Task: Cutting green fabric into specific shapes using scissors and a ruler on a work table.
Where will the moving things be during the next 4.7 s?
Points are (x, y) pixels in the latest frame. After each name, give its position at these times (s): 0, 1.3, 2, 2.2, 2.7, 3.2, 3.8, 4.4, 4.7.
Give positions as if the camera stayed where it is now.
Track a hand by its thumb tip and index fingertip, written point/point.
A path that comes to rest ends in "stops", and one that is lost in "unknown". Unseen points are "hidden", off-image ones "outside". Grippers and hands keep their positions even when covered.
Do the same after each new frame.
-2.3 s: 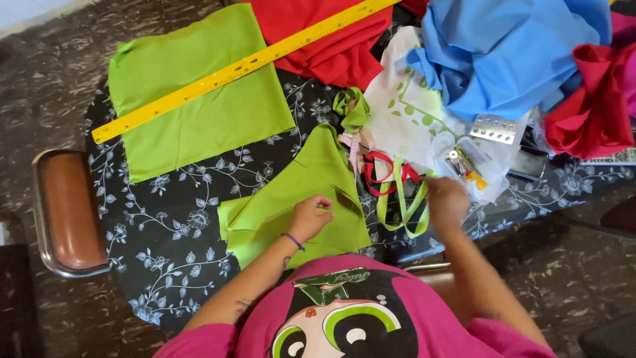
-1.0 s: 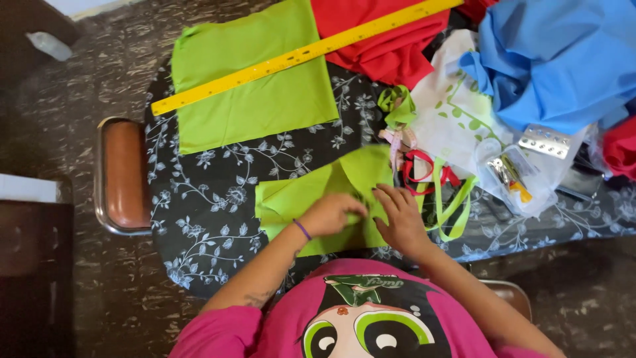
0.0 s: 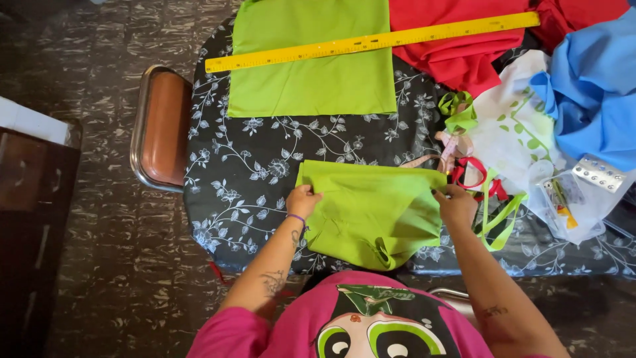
folded green fabric piece: (370, 211) (391, 212) (364, 194) (367, 203) (372, 191) stops
small green fabric scrap: hidden hidden hidden hidden hidden (277, 186) (253, 188) stops
left hand: (325, 194)/(313, 187) (286, 195)/(289, 187) (289, 193)/(292, 192) (296, 199)/(306, 191) (353, 219)/(350, 207) (273, 186)/(267, 176) (289, 190)/(285, 169) (345, 199)/(346, 193) (344, 201)/(348, 197)
right hand: (433, 194)/(440, 191) (510, 215)/(511, 211) (427, 219)/(432, 217) (416, 241)/(430, 233) (421, 226)/(426, 216) (388, 203)/(389, 186) (368, 210)/(366, 203) (363, 195)/(367, 193) (352, 199)/(357, 200)

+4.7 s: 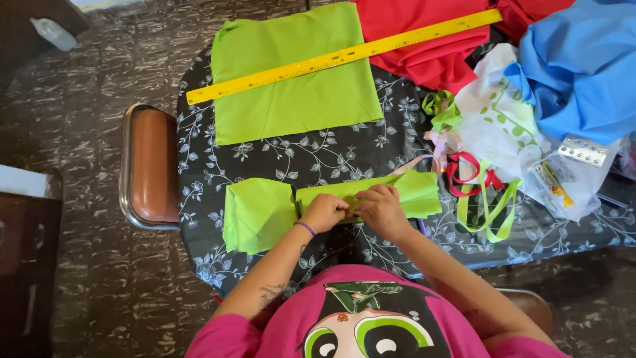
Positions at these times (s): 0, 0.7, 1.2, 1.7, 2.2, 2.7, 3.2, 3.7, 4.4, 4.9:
folded green fabric piece: (370, 197) (369, 198) (376, 198) (373, 248) (402, 241) (425, 258) (358, 300) (344, 197) (291, 248) (278, 228)
left hand: (347, 213)/(351, 209) (341, 214)/(341, 211) (349, 211)/(352, 209) (375, 199)/(379, 202) (351, 166)/(359, 163) (334, 168)/(302, 178) (424, 168)/(407, 158) (286, 164)/(337, 166) (256, 213)/(267, 204) (265, 210)/(228, 213)
right hand: (355, 210)/(359, 210) (480, 200)/(483, 201) (526, 185)/(539, 184) (402, 222)/(409, 209) (479, 194)/(460, 177) (528, 163)/(545, 179) (414, 161)/(401, 160) (351, 98)/(358, 51) (332, 235)/(324, 207) (393, 248)/(391, 243)

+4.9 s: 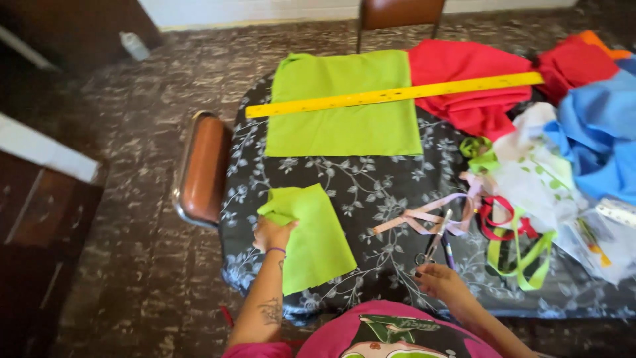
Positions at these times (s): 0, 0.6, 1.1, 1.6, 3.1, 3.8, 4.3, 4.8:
folded green fabric piece: (310, 239) (386, 166) (515, 105) (518, 96) (499, 99) stops
crumpled red fabric piece: outside outside outside outside outside outside (622, 180) (620, 166)
left hand: (298, 221)/(264, 219) (371, 150)/(370, 148) (505, 90)/(496, 93) (513, 75)/(497, 82) (534, 163)/(519, 148) (623, 186)/(586, 177) (590, 187)/(589, 183) (613, 162)/(606, 154)
right hand: (419, 277)/(417, 273) (479, 275)/(475, 272) (577, 232)/(575, 231) (597, 150)/(587, 130) outside outside outside outside

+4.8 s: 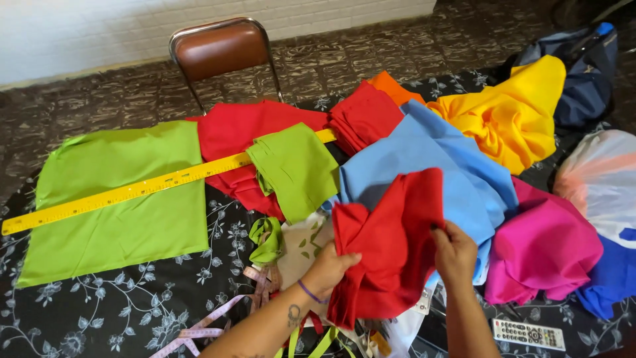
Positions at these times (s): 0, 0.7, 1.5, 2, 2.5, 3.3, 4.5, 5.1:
crumpled red fabric piece: (388, 247) (379, 169) (376, 169) (387, 173) (406, 183) (405, 184) (399, 200) (399, 200)
left hand: (365, 254)/(367, 240) (357, 186)/(343, 173) (363, 212)/(351, 203) (318, 206)/(306, 194) (305, 204)/(289, 192) (308, 208)/(290, 195) outside/(212, 350) outside/(254, 333)
right hand: (436, 231)/(432, 223) (414, 179)/(431, 157) (375, 232)/(389, 189) (408, 215)/(410, 207) (422, 226)/(421, 221) (419, 223)/(421, 222) (374, 350)/(374, 331) outside

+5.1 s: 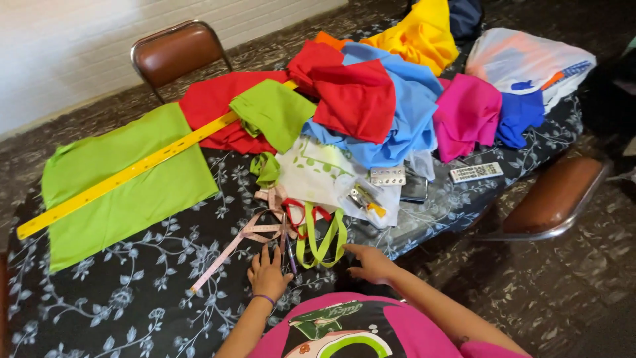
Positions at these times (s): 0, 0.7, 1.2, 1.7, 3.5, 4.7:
large green fabric sheet: (124, 184) (124, 184) (124, 184) (124, 184) (60, 173) (127, 265)
magenta fabric piece: (467, 116) (464, 115) (470, 68) (261, 244) outside outside
left hand: (290, 274)/(277, 248) (283, 253)/(254, 240) (292, 225)/(274, 210) (198, 289)/(178, 260) outside outside
right hand: (350, 271)/(343, 245) (465, 134)/(496, 133) (493, 49)/(505, 65) (353, 117)/(346, 119) (177, 117)/(178, 114) outside/(103, 357)

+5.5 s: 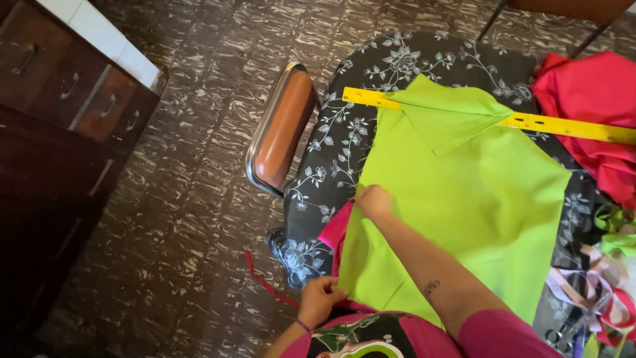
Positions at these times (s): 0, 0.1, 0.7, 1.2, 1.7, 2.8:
large green fabric sheet: (457, 199) (457, 193) (459, 192) (443, 191) (524, 269) outside
left hand: (348, 293)/(347, 284) (347, 293)/(347, 284) (344, 303)/(341, 293) (342, 306)/(342, 296) (405, 296)/(394, 285) (625, 246)/(629, 229)
right hand: (360, 200)/(360, 204) (360, 199)/(360, 203) (380, 141)/(384, 142) (414, 108)/(420, 111) (557, 234)/(567, 246) outside

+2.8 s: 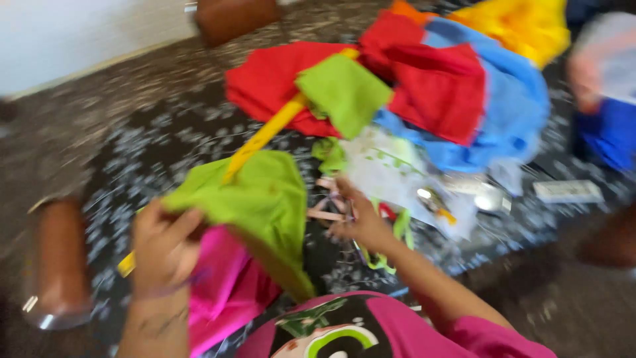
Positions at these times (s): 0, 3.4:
large green fabric sheet: (253, 204) (247, 191)
left hand: (201, 213)/(190, 202) outside
right hand: (336, 233)/(343, 182) (414, 103)/(408, 58)

